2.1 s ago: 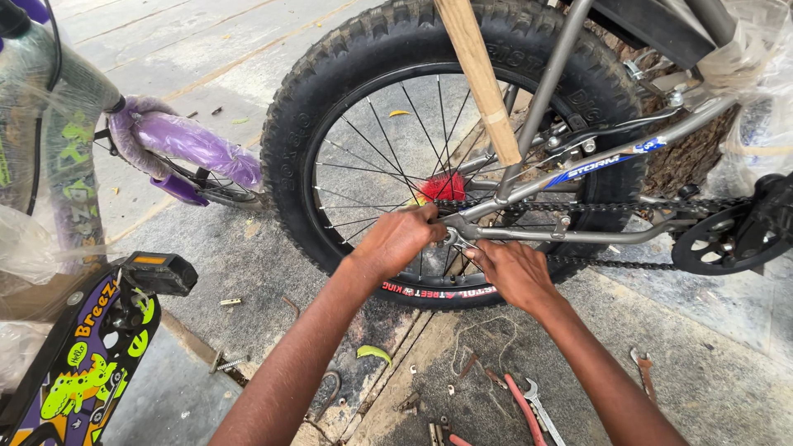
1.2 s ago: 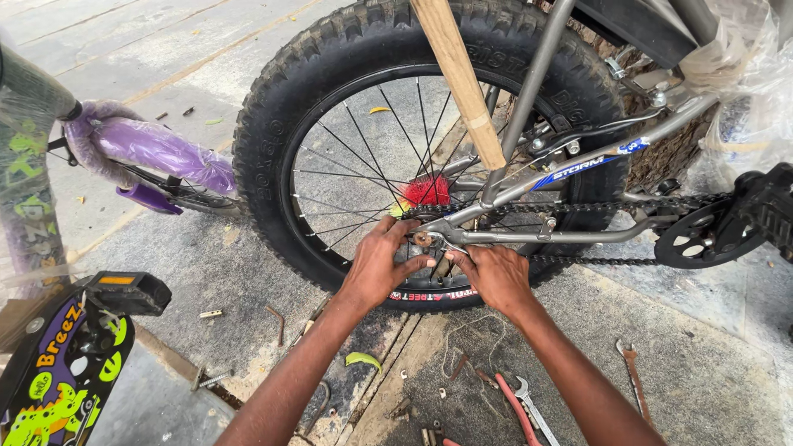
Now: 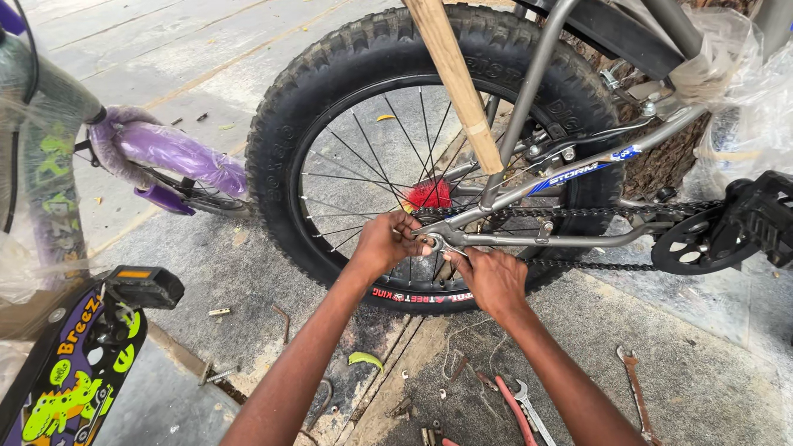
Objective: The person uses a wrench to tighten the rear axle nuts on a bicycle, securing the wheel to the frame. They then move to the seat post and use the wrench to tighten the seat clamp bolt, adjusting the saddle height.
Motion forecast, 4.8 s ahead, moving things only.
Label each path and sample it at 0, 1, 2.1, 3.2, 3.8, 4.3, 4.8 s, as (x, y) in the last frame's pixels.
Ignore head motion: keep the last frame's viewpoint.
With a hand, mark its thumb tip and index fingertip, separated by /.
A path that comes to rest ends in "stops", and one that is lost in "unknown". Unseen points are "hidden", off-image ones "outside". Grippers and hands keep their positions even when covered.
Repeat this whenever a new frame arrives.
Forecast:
right hand: (447, 258)/(470, 263) (445, 262)/(471, 276) (473, 273)/(468, 270) (467, 274)/(463, 271) (458, 270)/(464, 278) (471, 271)/(463, 271) (475, 279)/(464, 270)

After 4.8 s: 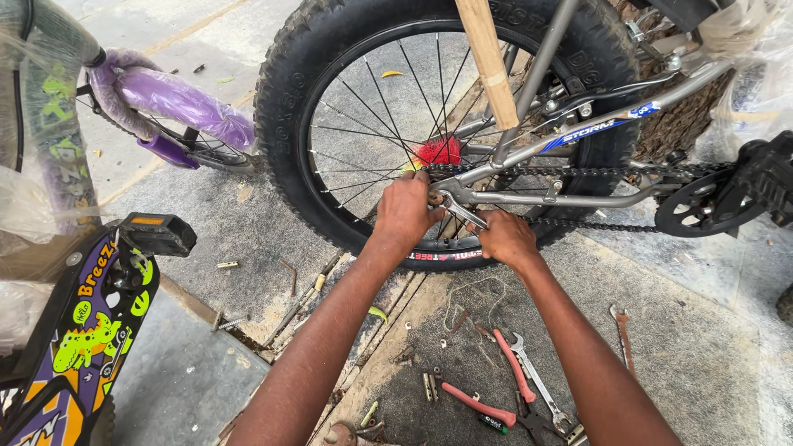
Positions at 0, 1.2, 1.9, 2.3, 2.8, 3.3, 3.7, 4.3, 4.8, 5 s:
silver open-ended wrench: (467, 216) (469, 216) (468, 216) (468, 217) (466, 215) (451, 279) (470, 249) (566, 324) (579, 364) (585, 368)
left hand: (441, 217)/(424, 187) (439, 219)/(421, 189) (438, 201)/(429, 191) (445, 203)/(427, 194) (436, 200)/(428, 187) (433, 197)/(422, 182) (429, 197)/(419, 188) (490, 348)/(487, 307) (509, 331)/(515, 310) (512, 319)/(513, 312)
right hand: (483, 238)/(471, 229) (480, 234)/(477, 218) (467, 232)/(471, 233) (467, 231)/(473, 236) (471, 234)/(474, 223) (446, 296)/(443, 295) (465, 266)/(463, 265) (554, 329)/(553, 332) (577, 371)/(568, 376) (583, 373)/(572, 379)

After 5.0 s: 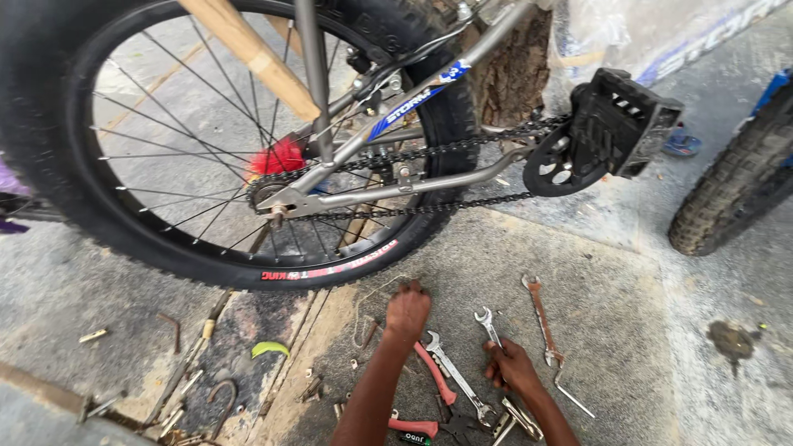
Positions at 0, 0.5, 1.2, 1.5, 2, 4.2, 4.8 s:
silver open-ended wrench: (494, 337) (493, 343) (562, 335) (571, 322) (590, 300) outside outside
small metal nut: hidden hidden (551, 299) (552, 279) (562, 259) hidden hidden
left hand: (418, 306)/(419, 299) (417, 316)/(421, 315) (544, 300)/(545, 298) (556, 274)/(555, 272) (562, 257)/(566, 254) unknown
right hand: (492, 343)/(485, 351) (488, 345)/(487, 351) (557, 337)/(546, 344) (570, 327)/(558, 335) (588, 308)/(571, 314) outside outside

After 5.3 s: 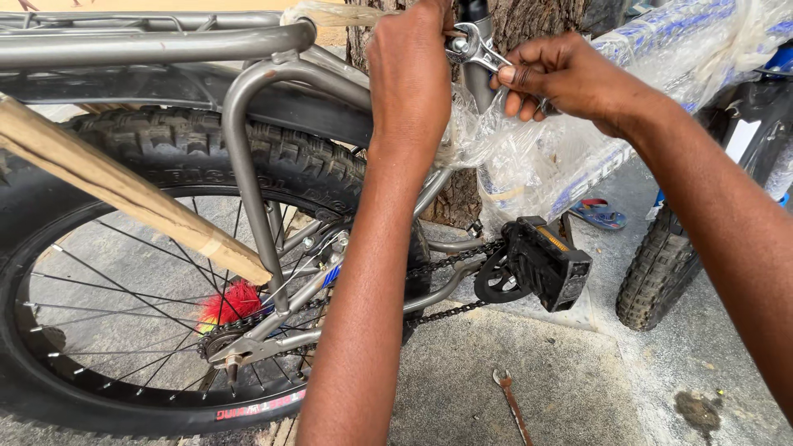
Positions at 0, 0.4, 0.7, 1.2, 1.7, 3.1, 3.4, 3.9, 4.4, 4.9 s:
silver open-ended wrench: (498, 66) (483, 77) (471, 85) (486, 69) (481, 79) (515, 31) (521, 57) (509, 47) (512, 33) (511, 31)
left hand: (438, 19)/(444, 16) (434, 31)/(442, 27) (434, 38)/(444, 25) (445, 38)/(449, 28) (452, 27)/(455, 22) (459, 6)/(458, 8) (474, 14)/(477, 0) (464, 12)/outside (452, 7)/outside (461, 13)/outside
right hand: (504, 76)/(498, 90) (485, 90)/(485, 102) (462, 100)/(467, 113) (482, 84)/(504, 98) (474, 90)/(476, 129) (506, 32)/(502, 76) (515, 67)/(516, 102) (503, 51)/(518, 83) (503, 41)/(525, 73) (503, 34)/(518, 72)

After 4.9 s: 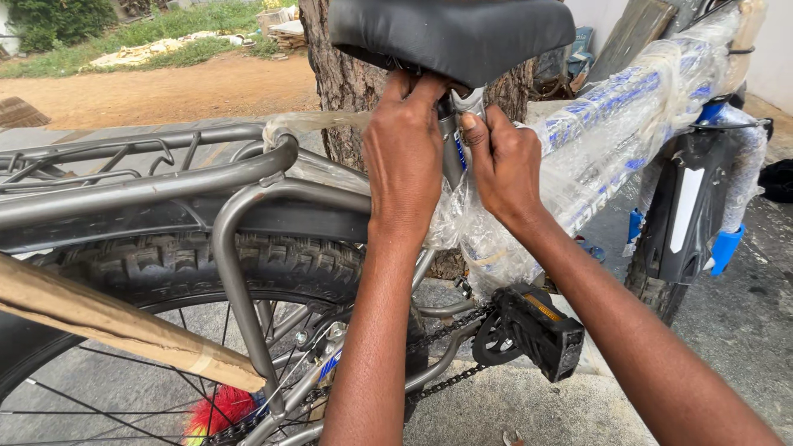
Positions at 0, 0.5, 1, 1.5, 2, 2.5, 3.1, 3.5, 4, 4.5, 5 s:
silver open-ended wrench: (472, 111) (471, 112) (472, 113) (485, 140) (481, 141) (476, 139) (478, 141) (475, 142) (474, 139) (474, 141) (480, 140)
left hand: (426, 105)/(442, 73) (426, 99)/(434, 71) (424, 99)/(438, 67) (427, 100)/(439, 71) (429, 92)/(432, 67) (427, 93)/(437, 62) (426, 90)/(429, 62) (426, 91)/(432, 61) (429, 89)/(433, 63) (424, 102)/(416, 74) (425, 103)/(423, 95)
right hand: (466, 116)/(484, 144) (464, 118)/(476, 150) (466, 120)/(468, 158) (474, 120)/(462, 123) (469, 119)/(458, 120) (466, 118)/(455, 120) (463, 118)/(455, 120) (461, 113)/(453, 118) (461, 115)/(455, 120) (462, 115)/(456, 121) (468, 127)/(459, 132)

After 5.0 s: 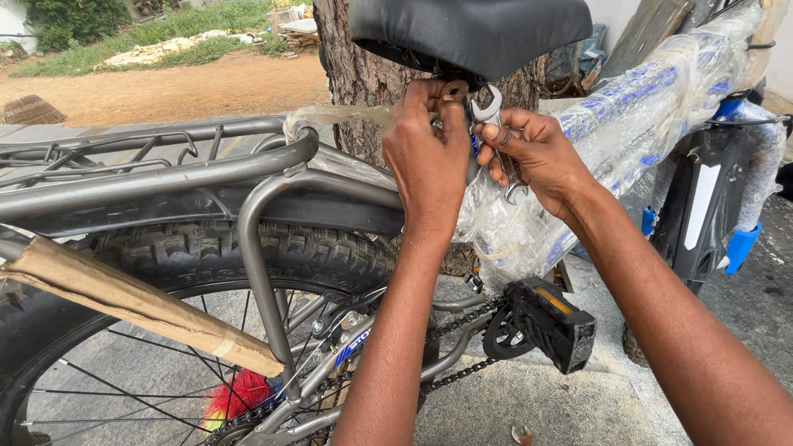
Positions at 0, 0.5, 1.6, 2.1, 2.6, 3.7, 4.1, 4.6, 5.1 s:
silver open-ended wrench: (499, 139) (517, 120) (509, 118) (499, 106) (495, 107) (492, 107) (490, 107) (495, 95) (489, 98)
left hand: (446, 101)/(444, 94) (450, 106)/(452, 80) (454, 107)/(462, 73) (417, 83)/(394, 59) (426, 89)/(409, 38) (468, 118)/(438, 105) (466, 102)/(441, 105) (469, 88)/(444, 98) (462, 87)/(442, 97)
right hand: (487, 126)/(478, 131) (503, 111)/(495, 121) (496, 104)/(490, 116) (493, 107)/(487, 115) (487, 111)/(484, 115) (485, 107)/(511, 144) (486, 108)/(502, 142) (492, 98)/(515, 129) (482, 99)/(504, 134)

